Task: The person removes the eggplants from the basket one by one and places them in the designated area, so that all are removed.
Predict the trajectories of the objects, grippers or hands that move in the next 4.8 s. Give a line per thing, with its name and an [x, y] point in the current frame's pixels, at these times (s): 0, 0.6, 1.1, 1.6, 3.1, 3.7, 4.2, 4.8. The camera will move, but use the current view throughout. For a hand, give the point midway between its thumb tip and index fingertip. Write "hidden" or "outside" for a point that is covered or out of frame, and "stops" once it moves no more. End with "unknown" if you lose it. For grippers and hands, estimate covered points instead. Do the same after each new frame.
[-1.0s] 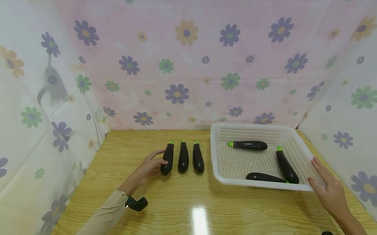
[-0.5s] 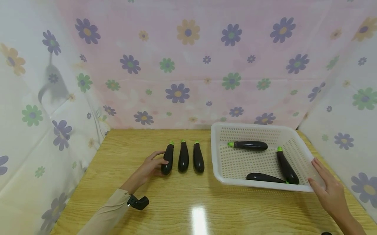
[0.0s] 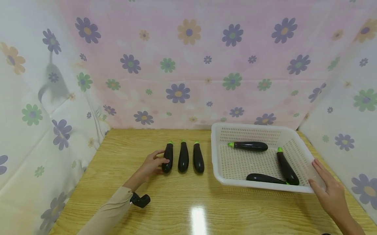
left hand: [170, 156] [169, 154] [168, 151] [175, 146] [224, 133] [244, 135] [250, 136] [256, 145]

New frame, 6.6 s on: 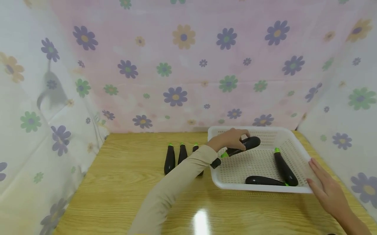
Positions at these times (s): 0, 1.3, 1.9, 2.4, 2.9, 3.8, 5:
dark purple eggplant: [243, 146] [242, 146] [233, 149] [218, 149] [209, 149] [194, 153] [173, 155]
left hand: [253, 144] [248, 139] [237, 142] [221, 141] [212, 141] [196, 145] [175, 147]

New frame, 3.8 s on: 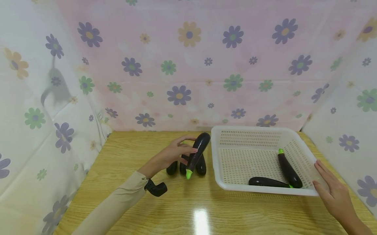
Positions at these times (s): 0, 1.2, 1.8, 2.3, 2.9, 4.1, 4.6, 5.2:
dark purple eggplant: [198, 153] [175, 156] [169, 156] [165, 155] [162, 154] [159, 156] [159, 156] [155, 157]
left hand: [200, 144] [178, 146] [173, 147] [169, 147] [166, 148] [164, 150] [164, 149] [161, 151]

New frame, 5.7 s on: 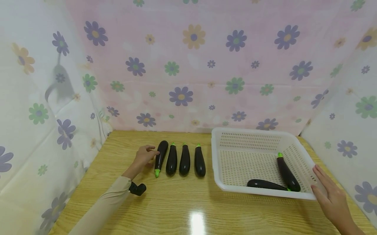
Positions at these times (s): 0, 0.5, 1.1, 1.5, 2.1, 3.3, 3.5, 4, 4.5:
left hand: [160, 150] [163, 145] [183, 143] [199, 144] [218, 147] [253, 155] [257, 157] [266, 164] [273, 175]

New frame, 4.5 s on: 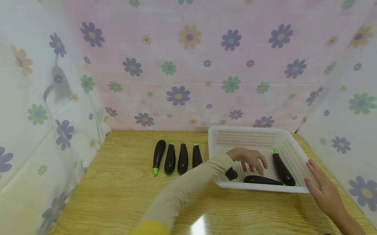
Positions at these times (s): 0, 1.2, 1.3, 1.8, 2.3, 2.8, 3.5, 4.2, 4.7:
dark purple eggplant: [263, 180] [264, 178] [264, 177] [256, 171] [252, 166] [241, 159] [230, 152] [219, 151] [210, 150]
left hand: [269, 172] [265, 176] [264, 175] [259, 169] [255, 164] [244, 157] [231, 151] [220, 148] [212, 148]

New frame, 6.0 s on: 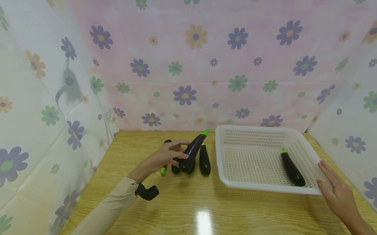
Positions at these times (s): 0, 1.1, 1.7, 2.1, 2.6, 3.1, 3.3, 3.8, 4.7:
dark purple eggplant: [193, 151] [176, 152] [168, 152] [164, 151] [159, 152] [157, 152] [156, 153] [152, 156] [152, 157]
left hand: [192, 149] [176, 149] [169, 149] [165, 149] [159, 150] [157, 150] [156, 151] [153, 154] [152, 154]

